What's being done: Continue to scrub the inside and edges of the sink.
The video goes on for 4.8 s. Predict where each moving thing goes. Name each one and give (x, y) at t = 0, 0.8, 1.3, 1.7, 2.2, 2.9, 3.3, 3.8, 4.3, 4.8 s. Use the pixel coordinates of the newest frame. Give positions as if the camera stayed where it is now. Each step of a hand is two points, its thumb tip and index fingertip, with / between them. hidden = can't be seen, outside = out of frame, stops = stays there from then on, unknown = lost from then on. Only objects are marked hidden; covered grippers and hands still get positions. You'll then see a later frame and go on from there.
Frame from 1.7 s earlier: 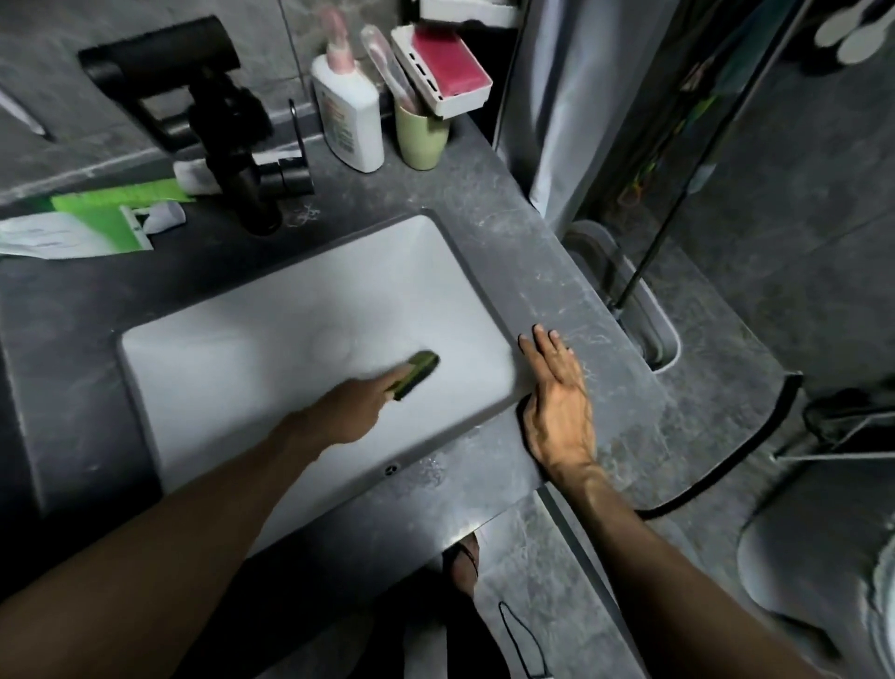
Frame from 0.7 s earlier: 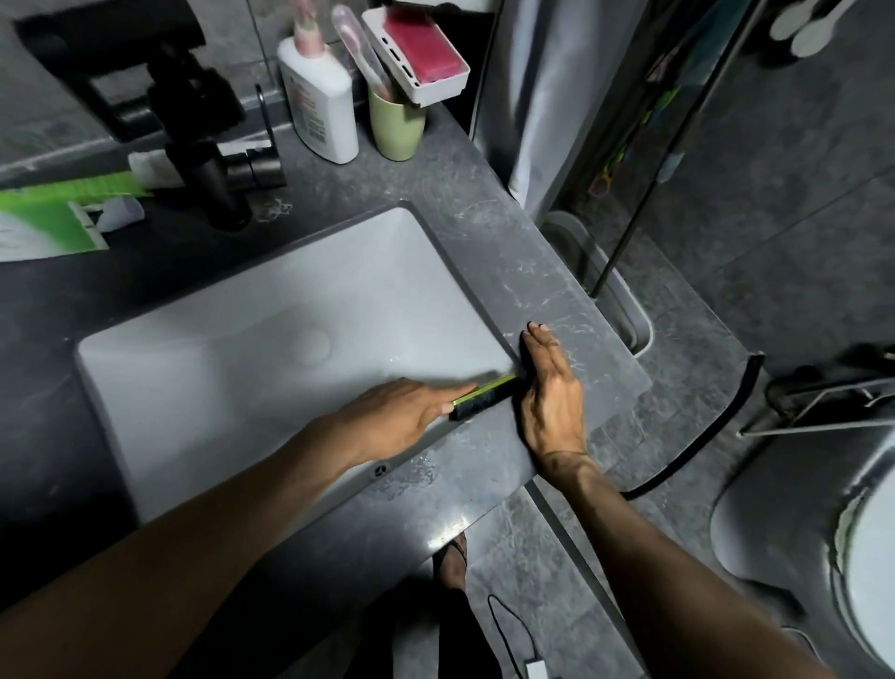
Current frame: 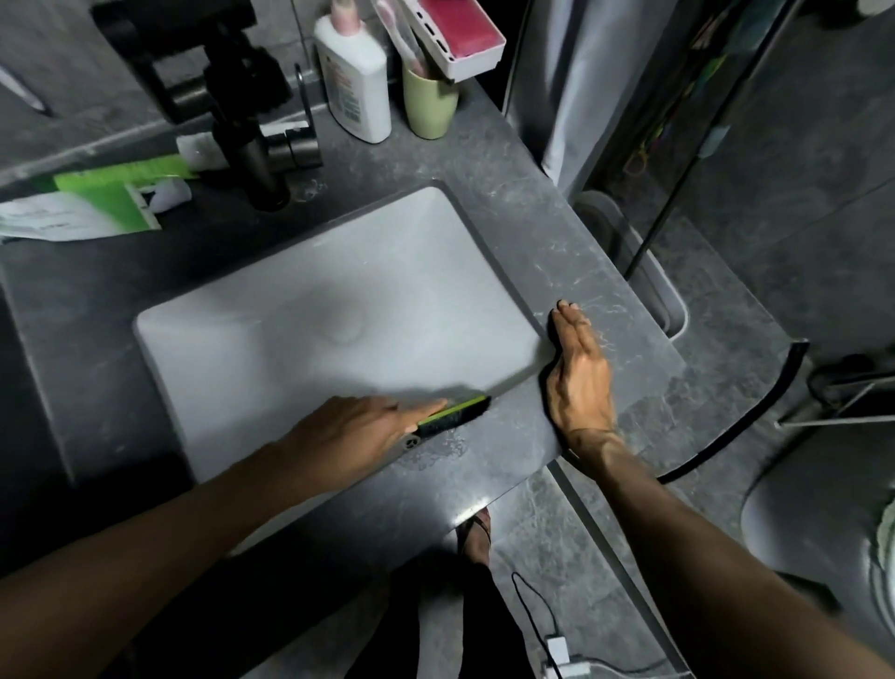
green scrub brush: (420, 426) (439, 412) (413, 426) (318, 432) (377, 389) (390, 337) (406, 367) (357, 452) (398, 415) (386, 428)
left hand: (399, 425)/(447, 393) (423, 410)/(475, 382) (402, 422)/(438, 400) (310, 443)/(322, 418) (357, 399)/(369, 392) (216, 530)/(171, 523) (211, 540)/(169, 528) (207, 538)/(166, 525) (224, 558)/(162, 530) (228, 561)/(161, 527)
right hand: (569, 363)/(560, 310) (570, 362)/(559, 310) (559, 370)/(559, 316) (381, 390)/(361, 394) (358, 399)/(363, 391) (390, 340)/(392, 333) (402, 366)/(377, 368) (355, 452)/(370, 460) (392, 415)/(410, 425) (375, 433)/(404, 439)

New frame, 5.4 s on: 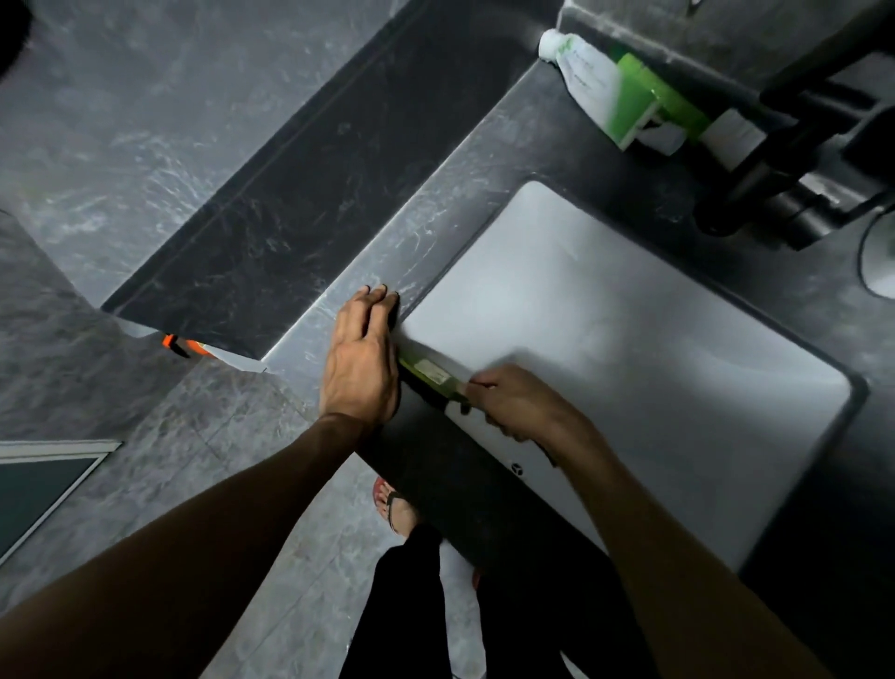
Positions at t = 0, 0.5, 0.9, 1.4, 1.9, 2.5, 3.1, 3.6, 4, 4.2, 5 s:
green scrub brush: (467, 396) (588, 361) (545, 387) (455, 349) (484, 330) (516, 296) (584, 361) (541, 344) (499, 288) (472, 317) (517, 292)
left hand: (385, 334)/(386, 293) (379, 344)/(385, 292) (367, 353)/(367, 293) (360, 327)/(363, 296) (373, 313)/(370, 291) (407, 319)/(387, 283) (419, 322)/(404, 280) (423, 318)/(408, 272) (425, 317)/(410, 268) (426, 315)/(411, 267) (480, 236)/(483, 200)
right hand: (464, 386)/(467, 413) (580, 363)/(596, 357) (529, 391)/(535, 370) (449, 348)/(444, 338) (478, 326)/(482, 317) (511, 294)/(511, 285) (592, 357)/(598, 363) (543, 346)/(538, 351) (501, 288)/(489, 294) (477, 314)/(466, 328) (527, 282)/(513, 298)

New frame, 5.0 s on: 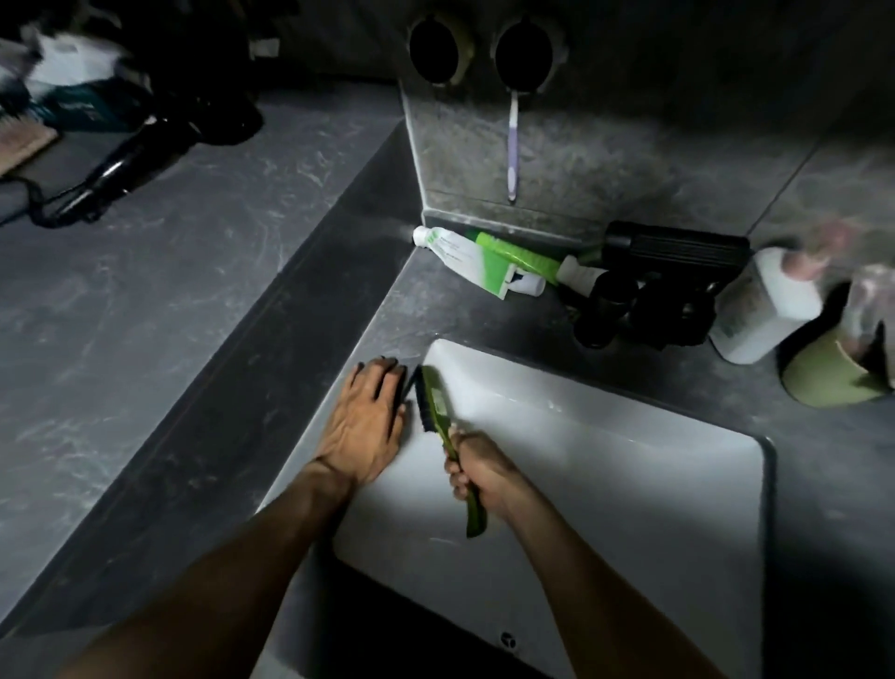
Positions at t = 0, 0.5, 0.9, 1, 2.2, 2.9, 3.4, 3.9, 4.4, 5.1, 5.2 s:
green scrub brush: (450, 444) (549, 482) (508, 474) (469, 454) (527, 480) (425, 449) (423, 427) (452, 488) (476, 450) (533, 486) (492, 470)
left hand: (401, 404)/(397, 370) (416, 380)/(413, 348) (400, 368)/(412, 344) (392, 378)/(410, 343) (387, 384)/(409, 344) (392, 385)/(411, 342) (399, 379)/(413, 341) (388, 385)/(413, 341) stops
right hand: (458, 431)/(448, 452) (544, 481)/(564, 446) (506, 485)/(520, 432) (463, 460)/(485, 409) (513, 474)/(546, 450) (414, 450)/(421, 399) (412, 428)/(431, 381) (441, 493)/(462, 438) (468, 454)/(484, 411) (522, 492)/(554, 444) (484, 478)/(513, 426)

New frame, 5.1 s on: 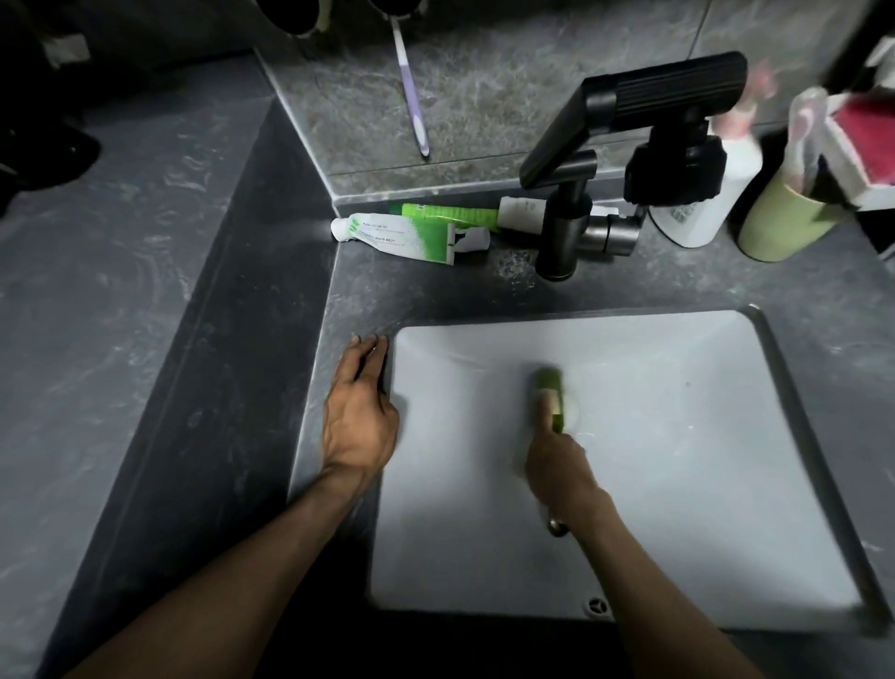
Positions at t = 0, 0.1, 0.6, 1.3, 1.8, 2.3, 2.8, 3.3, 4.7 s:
green scrub brush: (552, 441) (506, 442) (453, 494) (551, 430) (479, 516) (470, 489) (480, 448) (464, 519) (471, 550)
left hand: (362, 397)/(374, 341) (362, 397)/(374, 340) (365, 398)/(374, 338) (359, 399)/(373, 341) (361, 400)/(374, 340) (361, 399)/(375, 339) (360, 398)/(375, 339) (405, 399)/(378, 343) (412, 394)/(382, 343)
right hand: (543, 451)/(556, 391) (501, 454)/(509, 390) (439, 502)/(413, 475) (559, 437)/(552, 436) (479, 512)/(489, 522) (462, 486)/(477, 497) (489, 443)/(481, 452) (474, 512)/(464, 518) (486, 541)/(468, 547)

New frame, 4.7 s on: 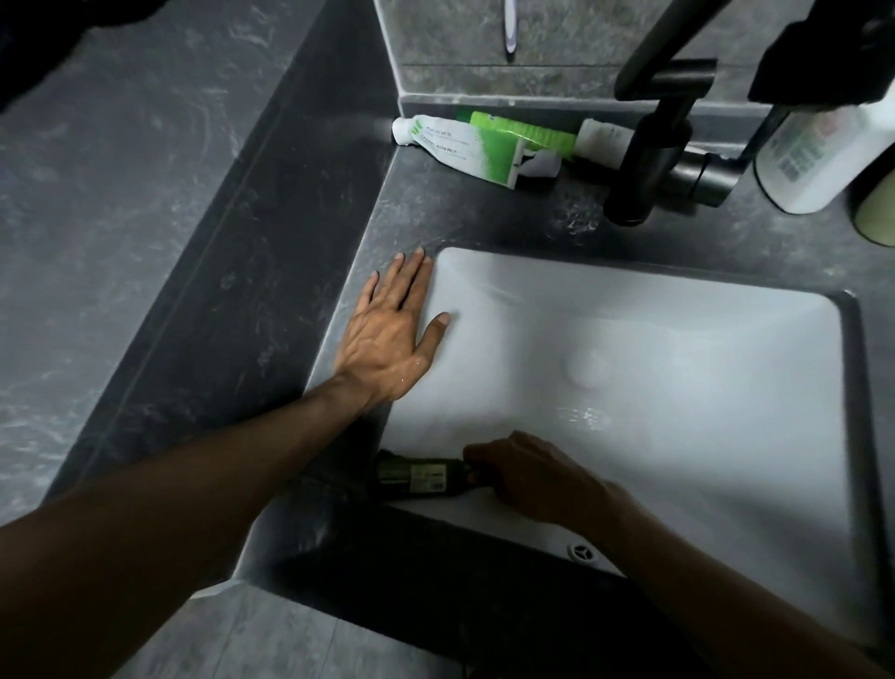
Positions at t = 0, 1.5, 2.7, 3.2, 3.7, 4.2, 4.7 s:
green scrub brush: (471, 475) (528, 421) (582, 393) (546, 518) (621, 378) (516, 514) (600, 405)
left hand: (443, 313)/(423, 256) (443, 313)/(423, 258) (421, 472)/(423, 428) (435, 467)/(428, 428) stops
right hand: (487, 470)/(469, 472) (529, 418)/(527, 429) (582, 395)/(585, 393) (552, 513)/(567, 532) (625, 378)/(627, 377) (518, 504)/(531, 518) (602, 398)/(604, 398)

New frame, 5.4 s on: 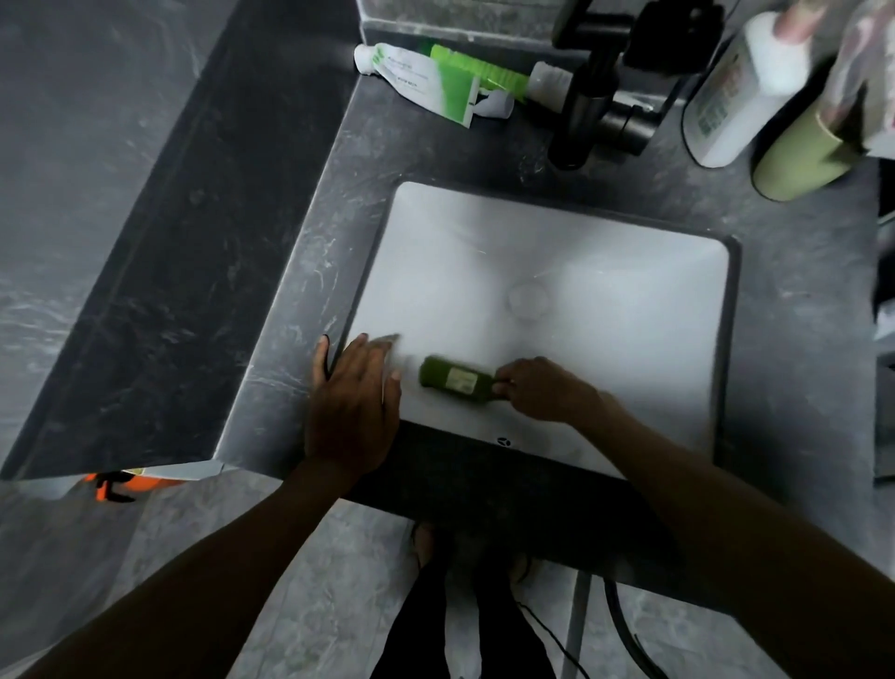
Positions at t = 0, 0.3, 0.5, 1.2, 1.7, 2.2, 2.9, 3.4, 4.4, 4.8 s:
green scrub brush: (498, 389) (511, 429) (582, 427) (569, 321) (496, 426) (529, 374) (496, 368) (495, 334) (560, 432) (551, 390)
left hand: (389, 368)/(382, 345) (387, 368)/(381, 348) (388, 367)/(383, 347) (388, 367)/(385, 346) (390, 369)/(384, 347) (391, 372)/(387, 348) (512, 348)/(503, 366) (504, 332)/(489, 334) (577, 433)/(551, 435) (560, 387)/(543, 387)
right hand: (498, 386)/(500, 397) (511, 425)/(522, 443) (582, 420)/(604, 439) (574, 325)/(570, 323) (497, 419)/(505, 438) (537, 376)/(541, 382) (513, 389)/(492, 383) (627, 435)/(623, 434) (680, 487)/(707, 456) (739, 500)/(789, 476)

